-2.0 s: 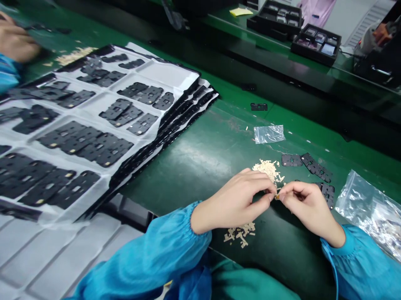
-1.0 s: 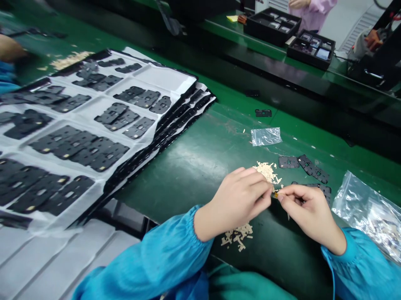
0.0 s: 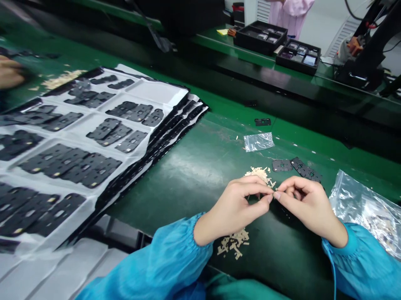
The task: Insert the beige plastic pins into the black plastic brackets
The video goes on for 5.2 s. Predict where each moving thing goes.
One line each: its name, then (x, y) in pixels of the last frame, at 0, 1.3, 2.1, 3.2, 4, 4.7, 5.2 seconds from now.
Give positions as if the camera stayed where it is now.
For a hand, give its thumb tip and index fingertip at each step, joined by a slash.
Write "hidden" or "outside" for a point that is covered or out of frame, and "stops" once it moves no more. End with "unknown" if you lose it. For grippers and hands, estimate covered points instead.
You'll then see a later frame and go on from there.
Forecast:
black plastic bracket: (250, 103) (282, 181) (271, 175) (268, 173) (271, 175) (272, 178) (271, 180)
small beige pin: (274, 193) (285, 155) (277, 188) (283, 182) (282, 185) (283, 187) (284, 189)
left hand: (271, 196)/(278, 200) (266, 179)/(276, 187) (271, 182)/(265, 188) (271, 175)/(268, 156) (272, 180)/(274, 158) (272, 183)/(274, 158) (272, 184)/(274, 160)
right hand: (276, 193)/(277, 195) (287, 175)/(285, 156) (282, 187)/(280, 191) (291, 183)/(287, 186) (290, 184)/(286, 189) (287, 190)/(285, 191) (285, 190)/(286, 192)

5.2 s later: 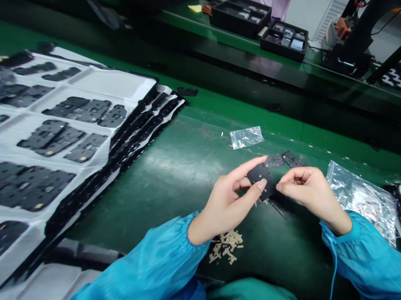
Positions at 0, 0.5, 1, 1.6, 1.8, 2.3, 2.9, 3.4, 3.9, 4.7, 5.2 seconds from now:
black plastic bracket: (261, 181) (264, 181) (264, 180) (265, 176) (265, 178) (276, 179) (275, 173) (303, 147) stops
small beige pin: hidden hidden hidden hidden hidden hidden hidden hidden hidden (243, 237) (250, 227)
left hand: (263, 183)/(264, 157) (263, 183)/(265, 158) (263, 182)/(265, 156) (266, 182)/(262, 161) (267, 183)/(262, 162) (267, 180)/(268, 166) (269, 174)/(266, 167) (236, 201)/(239, 198) (236, 239)/(236, 237) stops
right hand: (277, 189)/(279, 190) (277, 189)/(280, 192) (274, 188)/(282, 190) (272, 190)/(274, 198) (270, 187)/(275, 199) (270, 184)/(269, 195) (267, 179)/(271, 188) (271, 187)/(271, 189) (251, 235)/(248, 236) (252, 232)/(249, 238) (256, 229)/(258, 234)

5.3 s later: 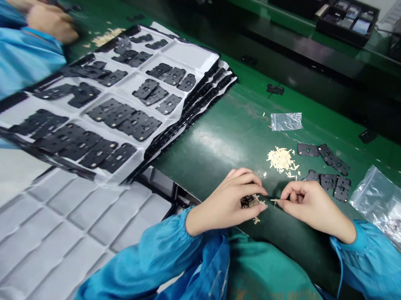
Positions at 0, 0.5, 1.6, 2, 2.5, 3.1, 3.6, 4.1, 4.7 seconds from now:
small beige pin: (275, 201) (273, 199) (286, 185) (287, 188) (286, 186) (287, 188) (287, 190) (293, 176) (297, 174)
left hand: (265, 207)/(267, 200) (265, 205)/(255, 211) (282, 181)/(286, 188) (286, 184)/(285, 191) (278, 172)/(273, 180) (283, 185)/(286, 194) (279, 173)/(274, 181) (289, 175)/(291, 181) (291, 173)/(296, 174)
right hand: (279, 203)/(282, 208) (274, 201)/(279, 204) (290, 190)/(286, 193) (291, 190)/(287, 196) (293, 191)/(286, 194) (294, 191)/(288, 196) (293, 192)/(289, 197) (292, 182)/(291, 185) (299, 179)/(295, 184)

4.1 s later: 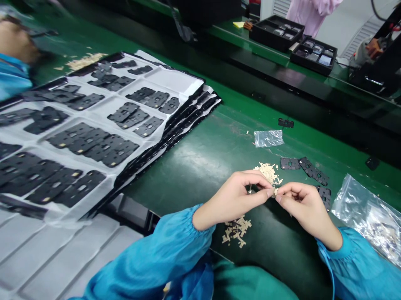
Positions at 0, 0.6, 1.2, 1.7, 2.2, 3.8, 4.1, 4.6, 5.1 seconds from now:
black plastic bracket: (258, 97) (258, 97) (258, 97) (258, 97) (258, 97) (275, 103) (292, 109) (293, 164) (279, 162)
small beige pin: (276, 193) (280, 190) (280, 190) (279, 188) (279, 189) (310, 179) (319, 147) (302, 154) (298, 167)
left hand: (272, 192)/(274, 197) (273, 190)/(278, 190) (273, 192)/(277, 194) (271, 185)/(271, 186) (275, 189)/(280, 197) (280, 104)/(277, 100) (295, 112)/(291, 110) (290, 170)/(289, 173) (280, 166)/(279, 166)
right hand: (276, 198)/(275, 201) (282, 194)/(280, 199) (283, 195)/(279, 202) (284, 194)/(280, 199) (281, 190)/(281, 189) (313, 183)/(309, 182) (319, 164)/(320, 152) (297, 173)/(301, 157) (298, 172)/(298, 169)

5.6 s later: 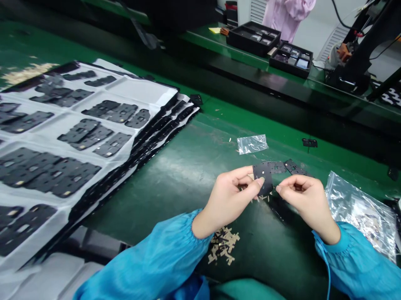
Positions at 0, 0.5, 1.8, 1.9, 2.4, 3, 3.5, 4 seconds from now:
left hand: (262, 181)/(267, 178) (263, 183)/(268, 182) (263, 185)/(270, 179) (263, 185)/(270, 181) (262, 186)/(270, 181) (264, 187)/(268, 189) (264, 186)/(269, 183) (263, 188)/(271, 182)

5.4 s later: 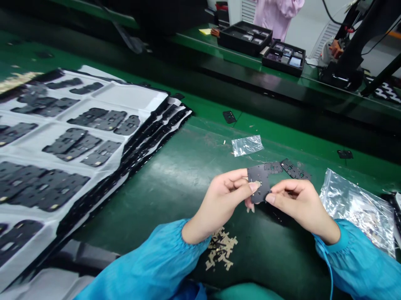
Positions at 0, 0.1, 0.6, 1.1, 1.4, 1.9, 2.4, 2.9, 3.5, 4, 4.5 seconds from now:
black plastic bracket: (259, 183) (259, 182) (265, 190) (270, 184) (269, 180) (357, 174) stops
small beige pin: hidden hidden hidden hidden hidden hidden (245, 236) (249, 216) (257, 210) (258, 207) (259, 202)
left hand: (261, 185)/(265, 181) (260, 183)/(263, 179) (267, 190)/(267, 188) (270, 189)/(263, 188) (270, 181)/(265, 185) (234, 239)/(234, 234) (237, 247)/(238, 237) (244, 215)/(247, 221) (247, 215)/(257, 212) (246, 206)/(251, 209) (253, 202)/(258, 208)
right hand: (264, 200)/(266, 202) (264, 204)/(264, 201) (267, 198)/(276, 212) (271, 194)/(274, 197) (273, 181)/(280, 195) (248, 233)/(243, 229) (249, 236)/(253, 239) (250, 221)/(251, 224) (262, 214)/(257, 221) (267, 212)/(262, 218) (261, 208)/(262, 210)

